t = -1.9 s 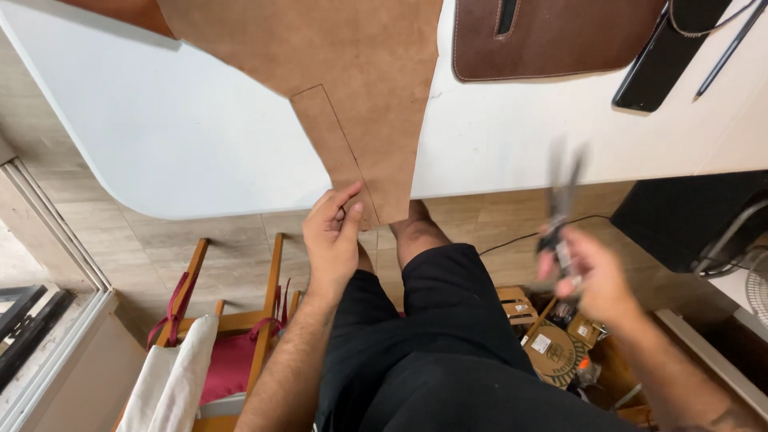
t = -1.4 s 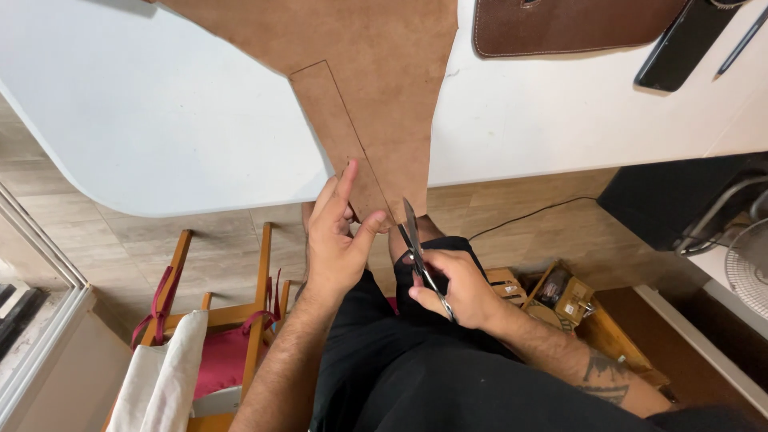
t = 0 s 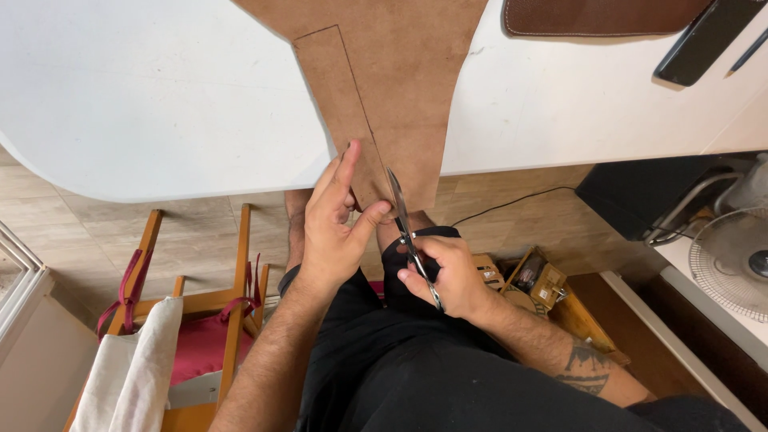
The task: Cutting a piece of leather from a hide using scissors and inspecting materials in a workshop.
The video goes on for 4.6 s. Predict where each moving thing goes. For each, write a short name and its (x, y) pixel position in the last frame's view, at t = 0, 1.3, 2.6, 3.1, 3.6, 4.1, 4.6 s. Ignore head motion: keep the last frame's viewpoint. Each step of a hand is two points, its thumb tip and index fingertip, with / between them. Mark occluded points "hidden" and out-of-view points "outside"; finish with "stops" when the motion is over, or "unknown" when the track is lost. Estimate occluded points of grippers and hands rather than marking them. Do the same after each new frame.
large tan leather hide: (384, 54) (385, 49) (362, 26) (358, 30) (361, 25) (352, 16) (351, 14)
large metal scissors: (407, 235) (411, 240) (405, 232) (404, 233) (404, 229) (407, 231) (403, 215)
left hand: (381, 199)/(351, 143) (377, 194)/(343, 142) (375, 199)/(352, 163) (376, 204)/(352, 169) (379, 208)/(354, 172) (377, 206)/(355, 172) (354, 175)/(327, 165)
right hand: (396, 268)/(403, 260) (407, 270)/(406, 262) (403, 265)/(400, 257) (397, 263)/(396, 252) (397, 257)/(398, 249) (398, 259)/(401, 254) (394, 253)/(399, 241)

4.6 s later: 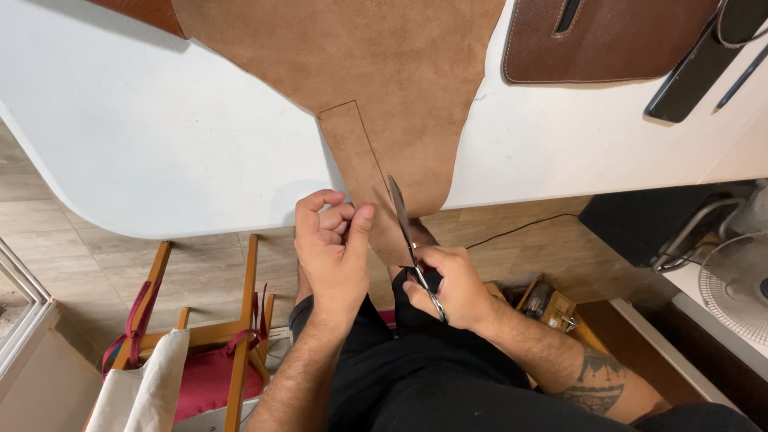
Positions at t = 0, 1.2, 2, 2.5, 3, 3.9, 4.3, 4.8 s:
large tan leather hide: (362, 66) (360, 66) (356, 62) (354, 60) (354, 57) (347, 55) stops
large metal scissors: (410, 246) (407, 245) (401, 232) (400, 235) (394, 219) (391, 220) (386, 199) (387, 203)
left hand: (364, 208)/(339, 199) (361, 188)/(330, 197) (357, 184)/(327, 193) (357, 184)/(329, 192) (348, 167)/(321, 170) (348, 168)/(320, 174) (349, 170)/(320, 177) (348, 172)/(319, 181)
right hand: (403, 283)/(407, 271) (401, 276)/(404, 270) (393, 264)/(405, 259) (393, 264)/(407, 266) (386, 262)/(396, 252) (382, 257)/(392, 248) (377, 244)/(385, 232) (377, 240)/(388, 236)

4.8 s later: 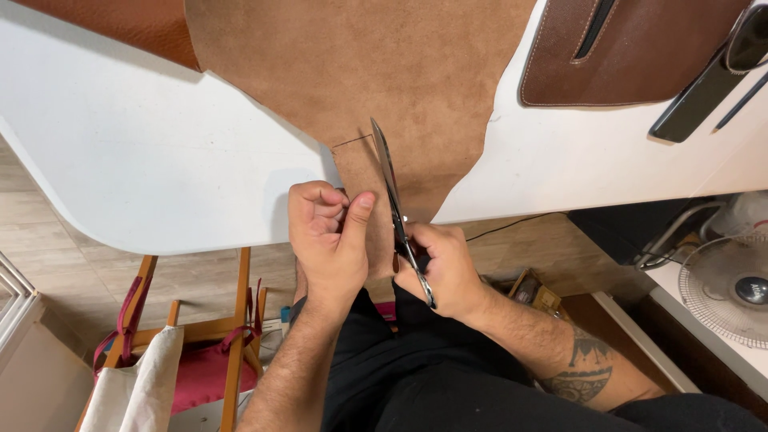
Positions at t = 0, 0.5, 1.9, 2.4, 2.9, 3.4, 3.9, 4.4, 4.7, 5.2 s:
large tan leather hide: (366, 72) (362, 65) (364, 62) (362, 63) (349, 73) (346, 87) (344, 87) (344, 83) (339, 87) (338, 88)
large metal scissors: (398, 221) (397, 219) (389, 192) (403, 208) (420, 178) (429, 179) (437, 177) (406, 183) (402, 184) (407, 188)
left hand: (363, 193)/(334, 201) (351, 163)/(322, 163) (352, 164)/(331, 187) (349, 170)/(328, 190) (343, 194)/(300, 198) (347, 209)/(301, 165) (345, 213)/(293, 158) (344, 221)/(273, 149) (340, 222)/(272, 151) (336, 225)/(254, 156)
right hand: (389, 257)/(399, 252) (389, 260)/(397, 252) (380, 230)/(388, 224) (399, 251)/(404, 236) (463, 205)/(470, 195) (483, 199)/(491, 183) (501, 181)/(506, 175) (465, 197)/(464, 182) (464, 189)/(463, 179) (470, 190)/(471, 178)

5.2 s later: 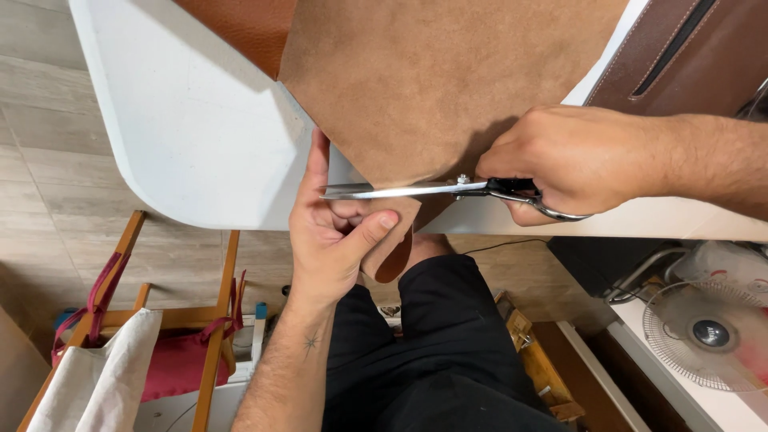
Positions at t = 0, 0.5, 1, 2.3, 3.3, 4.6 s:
large tan leather hide: (426, 78) (438, 24) stops
large metal scissors: (463, 187) (539, 44) (563, 14) (579, 19) stops
brown leather strip: hidden (384, 235) (482, 92) (496, 162) (453, 177) (423, 167)
left hand: (391, 214)/(313, 135) (383, 218)/(295, 141) (483, 70)/(480, 16) (475, 172)/(471, 158) (425, 191)/(438, 162) (414, 162)/(415, 140)
right hand: (520, 197)/(524, 186) (526, 108)/(561, 79) (526, 109)/(592, 37) (526, 182)/(531, 140) (455, 190)/(445, 153) (514, 123)/(530, 120)

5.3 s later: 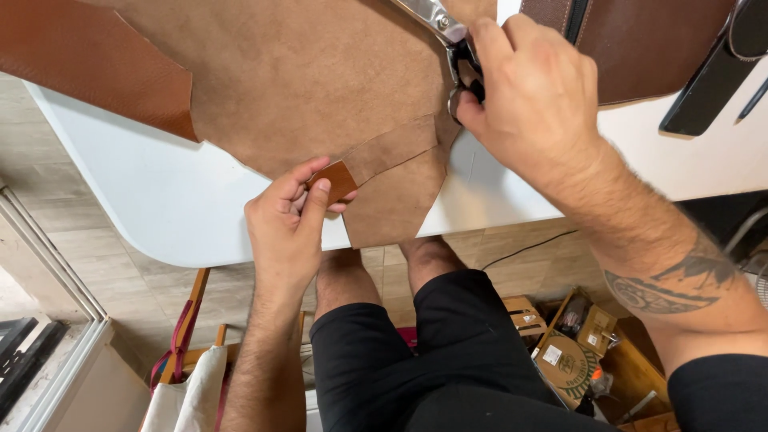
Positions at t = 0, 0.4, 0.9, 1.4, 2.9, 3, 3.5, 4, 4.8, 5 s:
large metal scissors: (449, 29) (496, 133) (508, 185) (492, 199) (415, 249) (415, 249) (420, 250) (422, 242) (511, 215) (530, 200)
brown leather strip: (342, 179) (345, 180) (404, 230) (371, 190) (373, 213) (374, 214) (377, 212) (379, 213) (446, 243) (452, 242)
left hand: (324, 179)/(328, 160) (329, 181)/(333, 161) (397, 228)/(402, 204) (367, 201)/(362, 181) (373, 215)/(368, 197) (373, 214)/(367, 196) (375, 212)/(372, 194) (375, 214)/(372, 195) (449, 246)/(440, 229) (462, 257)/(435, 242)
right hand: (469, 100)/(487, 38) (482, 211)/(477, 160) (430, 234)/(469, 192) (449, 243)/(464, 207) (410, 281)/(414, 266) (412, 281)/(414, 266) (419, 281)/(421, 268) (417, 272)/(419, 261) (464, 237)/(486, 214) (473, 223)/(498, 200)

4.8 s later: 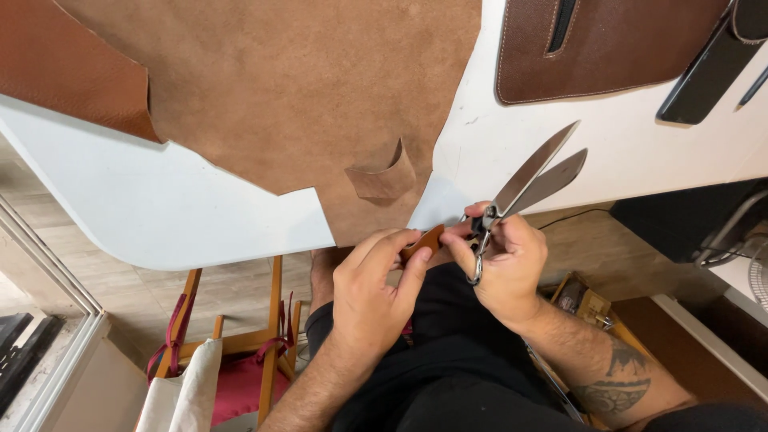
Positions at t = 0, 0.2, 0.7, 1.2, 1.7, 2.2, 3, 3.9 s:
large metal scissors: (492, 215) (511, 200) (510, 182) (429, 150) (381, 107) (375, 101) (463, 128) (492, 141)
brown leather strip: (426, 244) (432, 243) (421, 202) (373, 213) (352, 184) (355, 182) (367, 170) (376, 159)
second brown leather strip: (383, 175) (383, 175) (383, 175) (383, 175) (383, 175) (383, 175) (376, 146) (384, 146)
left hand: (428, 248)/(419, 231) (442, 259)/(414, 245) (342, 196)/(333, 166) (343, 238)/(338, 229) (357, 221)/(311, 197) (355, 210)/(323, 202) (381, 182)/(341, 164) (377, 157)/(358, 149)
right hand: (446, 236)/(468, 213) (455, 222)/(480, 199) (455, 212)/(481, 183) (402, 190)/(413, 159) (390, 151)/(385, 132) (381, 147)/(379, 117) (430, 167)/(449, 137) (462, 178)/(485, 150)

